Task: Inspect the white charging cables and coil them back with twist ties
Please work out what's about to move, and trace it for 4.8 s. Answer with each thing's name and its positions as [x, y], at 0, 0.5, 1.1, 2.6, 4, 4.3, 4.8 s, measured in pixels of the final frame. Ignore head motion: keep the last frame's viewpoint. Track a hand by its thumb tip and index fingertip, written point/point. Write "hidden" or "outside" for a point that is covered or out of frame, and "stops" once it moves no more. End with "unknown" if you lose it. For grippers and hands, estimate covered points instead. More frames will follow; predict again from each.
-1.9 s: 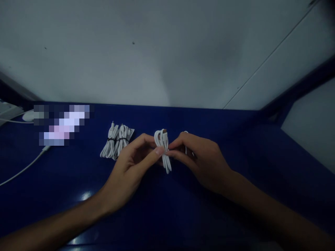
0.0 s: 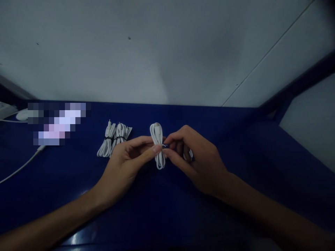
left hand: [165, 149]/[169, 143] [167, 152]/[168, 147] [165, 147]/[163, 146] [162, 149]/[163, 144] [163, 143]/[162, 143] [165, 148]/[163, 143] [164, 151]/[165, 145]
right hand: [164, 151]/[165, 147] [167, 145]/[168, 153] [163, 150]/[165, 149] [168, 147]/[167, 147] [170, 141]/[168, 139] [167, 147]/[167, 147] [170, 146]/[171, 149]

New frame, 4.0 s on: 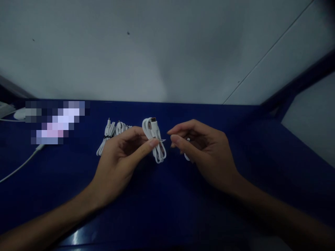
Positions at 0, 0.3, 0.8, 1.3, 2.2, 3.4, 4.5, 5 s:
white USB charging cable: [154, 139] [158, 141] [159, 143] [160, 144] [146, 134] [136, 141] [131, 140] [137, 144]
white twist tie: [162, 141] [165, 146] [167, 148] [167, 148] [153, 163] [160, 144] [159, 142] [161, 146]
left hand: [163, 142]/[161, 142] [165, 147]/[163, 142] [164, 150]/[165, 144] [166, 151]/[167, 143] [151, 127]/[156, 130] [162, 143]/[152, 156] [158, 138]/[151, 153] [163, 143]/[154, 158]
right hand: [170, 140]/[168, 137] [167, 146]/[167, 146] [171, 145]/[171, 148] [169, 145]/[169, 149] [163, 160]/[163, 164] [164, 150]/[166, 152] [163, 146]/[165, 147] [165, 143]/[165, 143]

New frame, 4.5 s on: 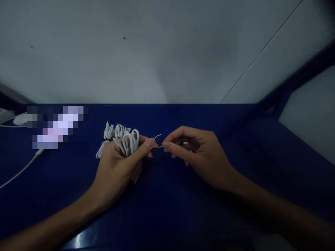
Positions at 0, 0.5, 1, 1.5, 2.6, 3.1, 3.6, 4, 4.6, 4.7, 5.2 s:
white USB charging cable: [129, 142] [136, 145] [132, 144] [141, 144] [158, 152] [162, 154] [161, 152] [159, 150] [161, 148] [160, 146] [162, 145]
white twist tie: [157, 143] [159, 147] [162, 141] [165, 146] hidden hidden hidden hidden hidden hidden hidden
left hand: [156, 139]/[149, 154] [161, 144]/[152, 159] [157, 142]/[155, 149] [160, 144]/[158, 139] [157, 143]/[164, 129] [166, 154]/[168, 137] [162, 151]/[157, 133] [158, 145]/[152, 139] [158, 142]/[158, 142] [155, 139]/[152, 139] [153, 138]/[155, 139]
right hand: [161, 146]/[163, 148] [163, 144]/[163, 144] [166, 140]/[168, 143] [169, 141]/[173, 149] [161, 148]/[165, 150] [162, 146]/[161, 148] [168, 138]/[158, 144] [165, 143]/[161, 139] [168, 137]/[167, 134] [170, 135]/[168, 133] [170, 131]/[166, 132]

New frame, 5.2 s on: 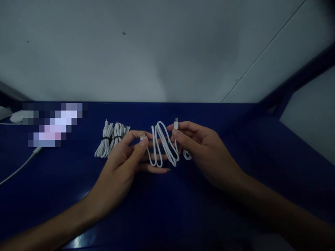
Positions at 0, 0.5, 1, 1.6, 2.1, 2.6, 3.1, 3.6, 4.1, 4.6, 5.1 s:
left hand: [153, 136]/[155, 138] [145, 133]/[149, 138] [144, 132]/[149, 135] [143, 131]/[148, 135] [153, 138]/[156, 143] [165, 147]/[151, 148] [166, 147]/[164, 144] [165, 149]/[157, 146] [165, 150]/[154, 167] [163, 144]/[168, 153] [163, 143]/[163, 162]
right hand: [170, 130]/[166, 130] [173, 125]/[174, 135] [172, 127]/[175, 135] [177, 126]/[173, 139] [169, 132]/[161, 143] [165, 140]/[165, 158] [167, 138]/[160, 151] [172, 136]/[165, 154] [168, 138]/[161, 150] [174, 130]/[171, 154] [173, 132]/[163, 153]

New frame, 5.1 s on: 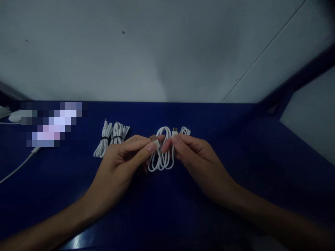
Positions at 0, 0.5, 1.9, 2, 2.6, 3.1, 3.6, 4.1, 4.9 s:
white USB charging cable: [163, 149] [161, 153] [159, 149] [159, 148] [160, 150] [158, 150] [158, 151] [154, 154] [158, 155]
left hand: [161, 145]/[161, 164] [159, 144]/[161, 144] [155, 143]/[158, 139] [155, 142]/[158, 140] [158, 146]/[161, 140] [159, 144]/[160, 139] [159, 148]/[158, 141] [156, 150]/[158, 141] [162, 151]/[164, 142]
right hand: [171, 134]/[161, 155] [167, 137]/[159, 165] [168, 135]/[162, 145] [169, 135]/[163, 141] [165, 139]/[160, 138] [160, 149]/[164, 150] [162, 145]/[156, 149] [160, 149]/[158, 147] [159, 151]/[160, 151]

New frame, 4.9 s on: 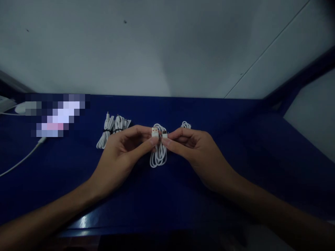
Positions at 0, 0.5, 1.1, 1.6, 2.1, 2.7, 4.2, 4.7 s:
white USB charging cable: [159, 146] [163, 148] stops
right hand: [160, 142]/[160, 143] [161, 139]/[161, 144] [160, 142]/[164, 148] [161, 140]/[159, 143] [161, 140]/[163, 148] [161, 137]/[165, 149] stops

